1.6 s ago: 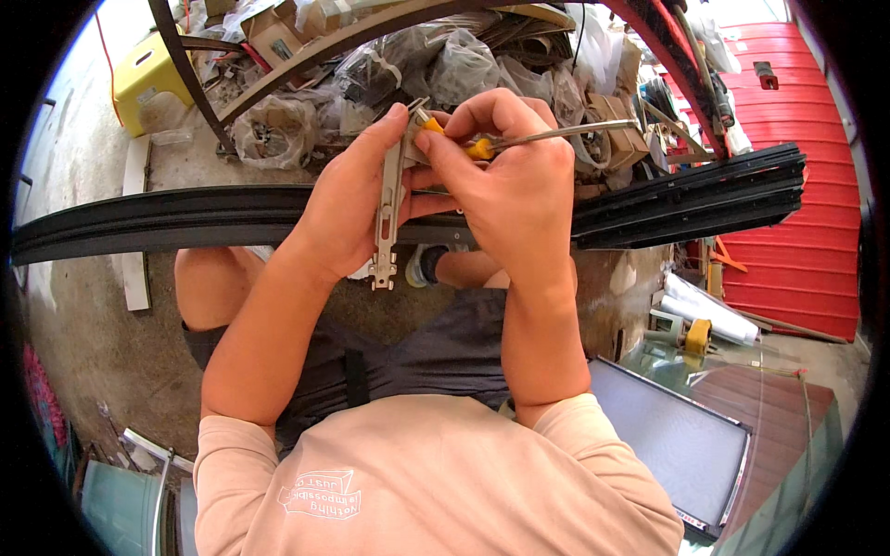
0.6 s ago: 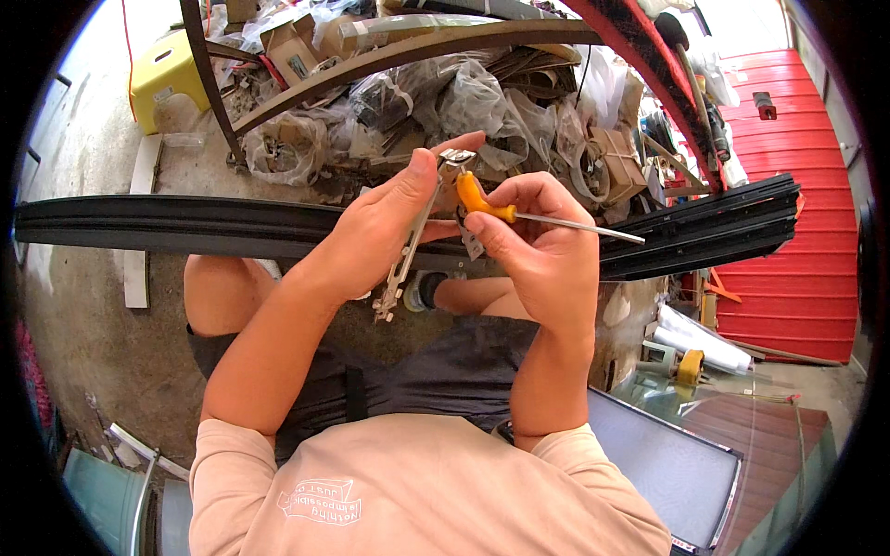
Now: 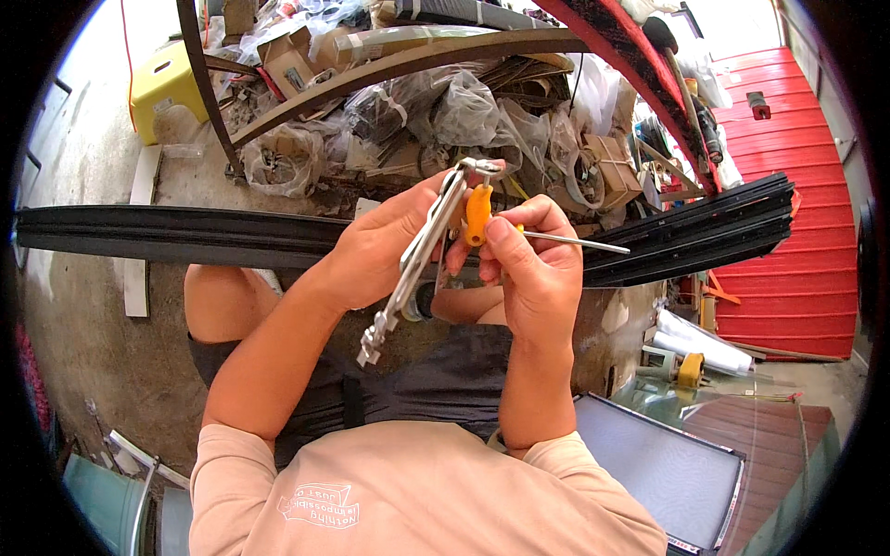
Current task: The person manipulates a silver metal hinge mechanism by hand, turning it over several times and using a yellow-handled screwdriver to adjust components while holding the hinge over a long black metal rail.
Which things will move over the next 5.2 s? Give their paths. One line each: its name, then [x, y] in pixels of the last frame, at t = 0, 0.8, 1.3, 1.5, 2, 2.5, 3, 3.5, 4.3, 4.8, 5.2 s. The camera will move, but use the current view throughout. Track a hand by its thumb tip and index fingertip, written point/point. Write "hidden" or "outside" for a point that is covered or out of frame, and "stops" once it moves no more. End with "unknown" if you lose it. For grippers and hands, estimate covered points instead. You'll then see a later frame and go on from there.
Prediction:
silver metal hinge mechanism: [427, 247] [464, 274] [475, 302] [476, 303] [476, 302] [477, 288] [483, 286] [488, 279] [484, 265] [495, 273] [494, 268]
orange-yellow T-handle hex screwdriver: [519, 232] [529, 247] [535, 269] [538, 272] [540, 273] [533, 259] [539, 272] [532, 276] [521, 268] [528, 282] [518, 279]
left hand: [426, 177]/[484, 168] [446, 331]/[503, 212] [467, 378]/[523, 268] [465, 377]/[522, 273] [470, 370]/[520, 272] [482, 360]/[523, 246] [487, 356]/[522, 240] [502, 343]/[520, 227] [499, 299]/[505, 212] [513, 325]/[515, 219] [515, 312]/[510, 217]
right hand: [495, 221]/[505, 223] [505, 243]/[515, 241] [492, 284]/[519, 265] [492, 287]/[519, 272] [492, 286]/[520, 271] [491, 267]/[514, 252] [492, 264]/[518, 255] [491, 256]/[523, 257] [487, 248]/[511, 240] [496, 254]/[516, 245] [493, 252]/[514, 236]

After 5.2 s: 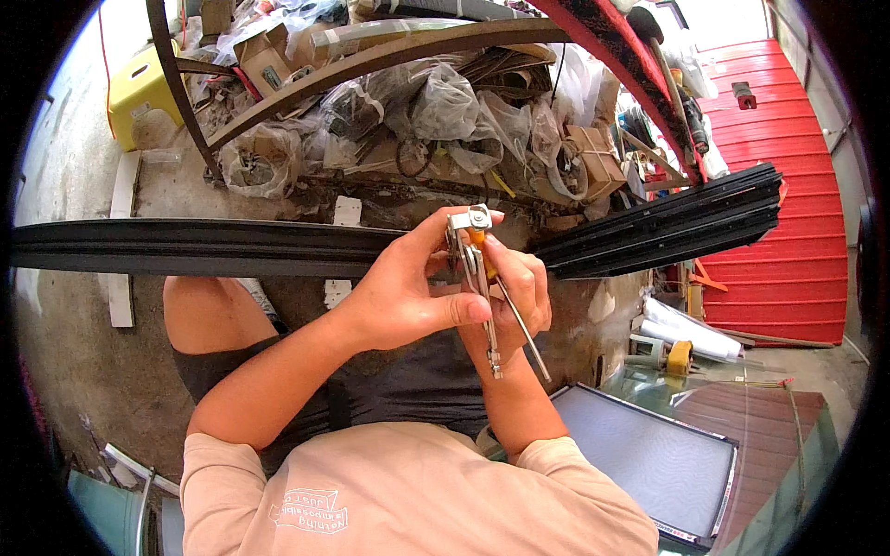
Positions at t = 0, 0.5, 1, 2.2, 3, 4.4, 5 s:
silver metal hinge mechanism: [473, 270] [469, 258] [462, 257] [455, 266] [451, 282] [461, 299] [461, 294]
orange-yellow T-handle hex screwdriver: [498, 279] [499, 265] [496, 268] [517, 278] [530, 277] stops
left hand: [494, 317]/[488, 215] [492, 290]/[473, 198] [490, 283]/[457, 174] [461, 311]/[475, 170] [445, 330]/[495, 201] [461, 384]/[506, 236] [466, 368]/[501, 235]
right hand: [471, 252]/[493, 235] [478, 244]/[496, 224] [482, 253]/[490, 232] [490, 271]/[498, 237] [542, 285]/[491, 256] [484, 294]/[495, 263] [486, 286]/[492, 259]

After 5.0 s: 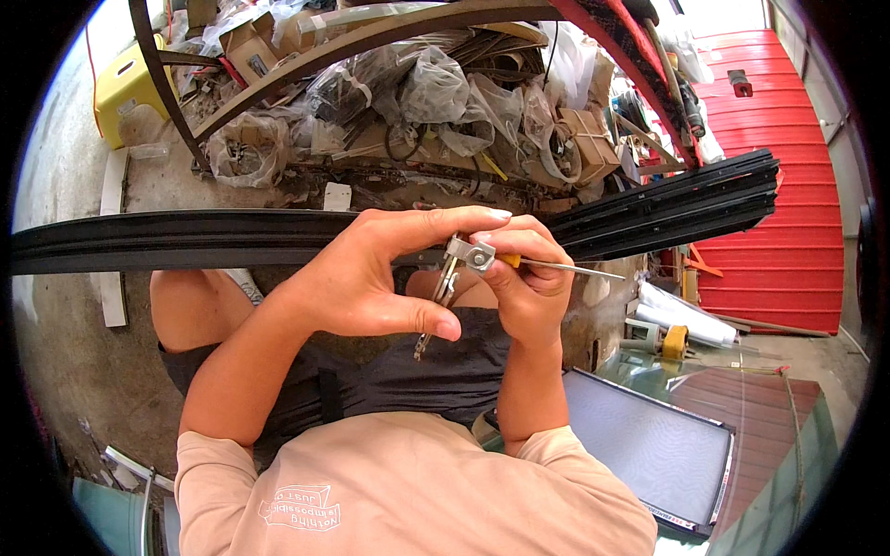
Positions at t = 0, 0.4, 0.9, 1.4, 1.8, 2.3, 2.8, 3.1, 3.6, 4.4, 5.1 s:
silver metal hinge mechanism: [449, 278] [452, 281] [447, 283] [450, 281] [451, 278] [452, 278] [439, 264] [406, 249] [380, 223] [376, 209] [376, 210]
orange-yellow T-handle hex screwdriver: [523, 261] [524, 261] [520, 263] [521, 262] [521, 259] [522, 258] [531, 245] [526, 253] [537, 271] [515, 294] [505, 306]
left hand: [456, 356]/[491, 215] [465, 337]/[498, 214] [457, 333]/[497, 218] [462, 346]/[498, 220] [463, 352]/[493, 217] [463, 353]/[491, 223] [453, 330]/[478, 193] [389, 266]/[456, 150] [325, 174]/[428, 119] [326, 154]/[419, 110] [321, 154]/[417, 113]
right hand: [476, 269]/[482, 241] [483, 274]/[481, 247] [483, 282]/[478, 253] [483, 278]/[478, 249] [478, 271]/[480, 242] [483, 266]/[481, 243] [503, 247]/[495, 230] [509, 258]/[492, 239] [518, 279]/[502, 252] [493, 305]/[473, 284] [485, 307]/[464, 314]

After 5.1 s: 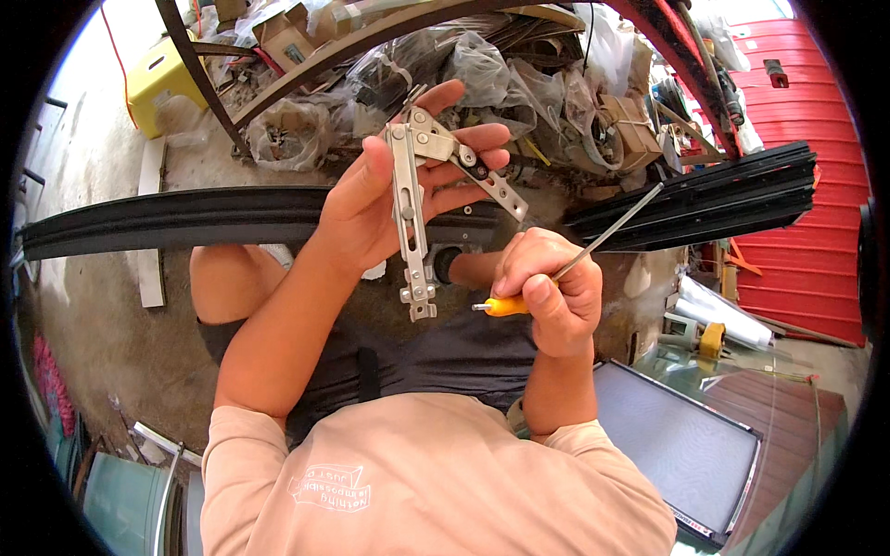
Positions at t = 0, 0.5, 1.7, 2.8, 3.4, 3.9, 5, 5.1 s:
silver metal hinge mechanism: [420, 183] [412, 182] [393, 165] [470, 123] [470, 124] [477, 133] [488, 134] [487, 135]
orange-yellow T-handle hex screwdriver: [548, 282] [558, 274] [553, 275] [555, 241] [576, 229] [612, 206] stops
left hand: [366, 127]/[459, 91] [356, 120]/[457, 89] [317, 123]/[456, 94] [424, 126]/[465, 129] [421, 131]/[468, 128] [427, 135]/[471, 147] [412, 135]/[467, 145] [418, 138]/[471, 151]
right hand: [528, 281]/[506, 289] [545, 264]/[514, 274] [494, 273]/[519, 237] [539, 219]/[531, 226] [580, 207]/[548, 205] [609, 179]/[591, 160] [587, 168]/[586, 161] [585, 168]/[586, 160]

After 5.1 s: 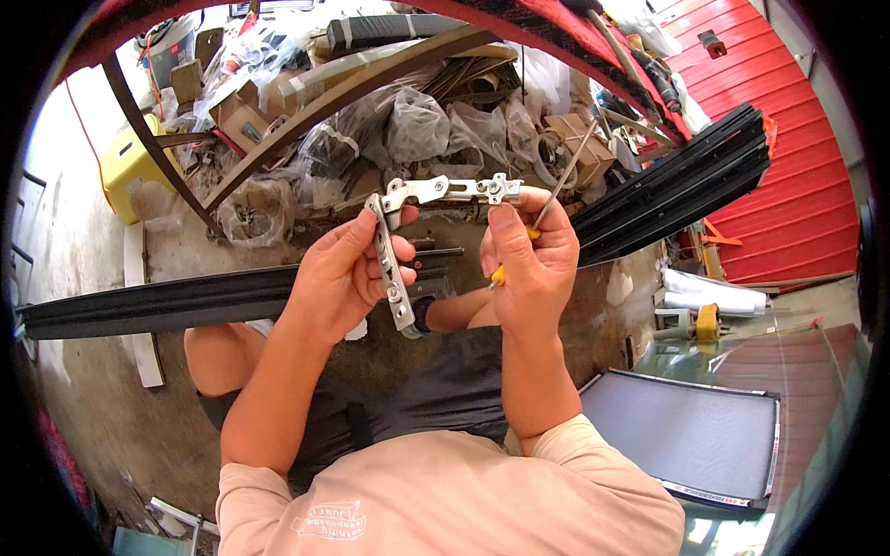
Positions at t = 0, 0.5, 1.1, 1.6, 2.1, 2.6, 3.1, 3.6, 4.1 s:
silver metal hinge mechanism: [412, 199] [407, 207] [408, 206] [409, 208] [409, 207] [408, 209] [397, 222] stops
orange-yellow T-handle hex screwdriver: [533, 234] [505, 226] [507, 232] [506, 232] [504, 235] [499, 231] [477, 239] [479, 254] [479, 259]
left hand: [356, 212]/[405, 213] [369, 220]/[416, 225] [370, 220]/[415, 227] [368, 220]/[415, 228] [369, 220]/[414, 229] [370, 219]/[410, 230] [370, 220]/[406, 235] [363, 215]/[397, 231] [361, 213]/[394, 231]
right hand: [500, 208]/[501, 200] [458, 208]/[464, 192] [459, 211]/[465, 203] [451, 214]/[463, 206] [456, 213]/[463, 204] [445, 215]/[463, 189] [422, 232]/[437, 189] [420, 248]/[432, 211] [423, 251]/[432, 214]

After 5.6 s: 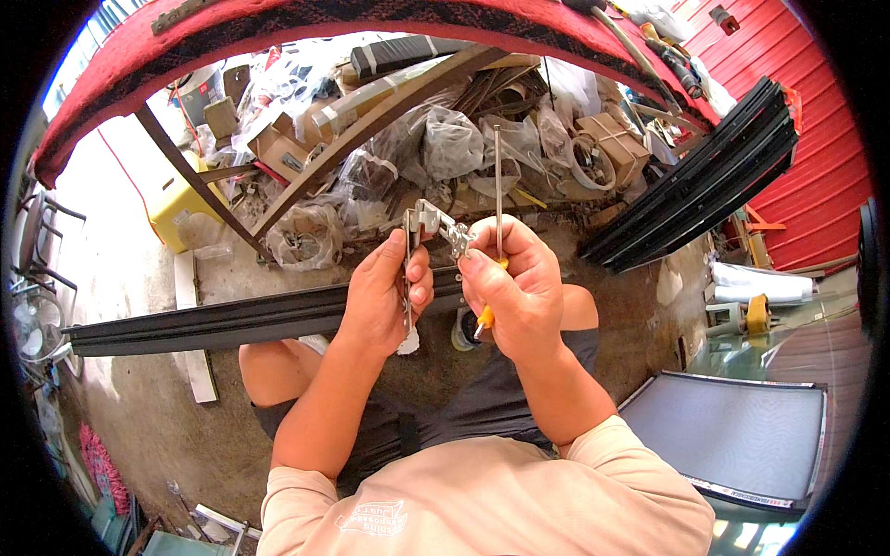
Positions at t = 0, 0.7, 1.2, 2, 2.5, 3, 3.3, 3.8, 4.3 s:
silver metal hinge mechanism: [424, 229] [427, 229] [427, 227] [359, 212] [339, 205] [330, 189] [320, 192] [314, 192] [313, 189]
orange-yellow T-handle hex screwdriver: [501, 263] [497, 265] [501, 261] [546, 63] outside outside stops
bright yellow T-handle hex screwdriver: hidden hidden hidden outside outside outside outside [435, 159] [463, 189]
left hand: [391, 230]/[427, 233] [394, 232]/[428, 238] [395, 232]/[430, 235] [325, 214]/[344, 243] [306, 207]/[318, 221] [296, 204]/[310, 215] [294, 202]/[307, 216] [303, 203]/[306, 208] [305, 201]/[303, 199]
right hand: [469, 252]/[470, 241] [465, 258]/[469, 248] [461, 251]/[474, 238] [545, 51]/[530, 54] outside outside [356, 6]/outside [456, 163]/[434, 152] [485, 194]/[460, 184]

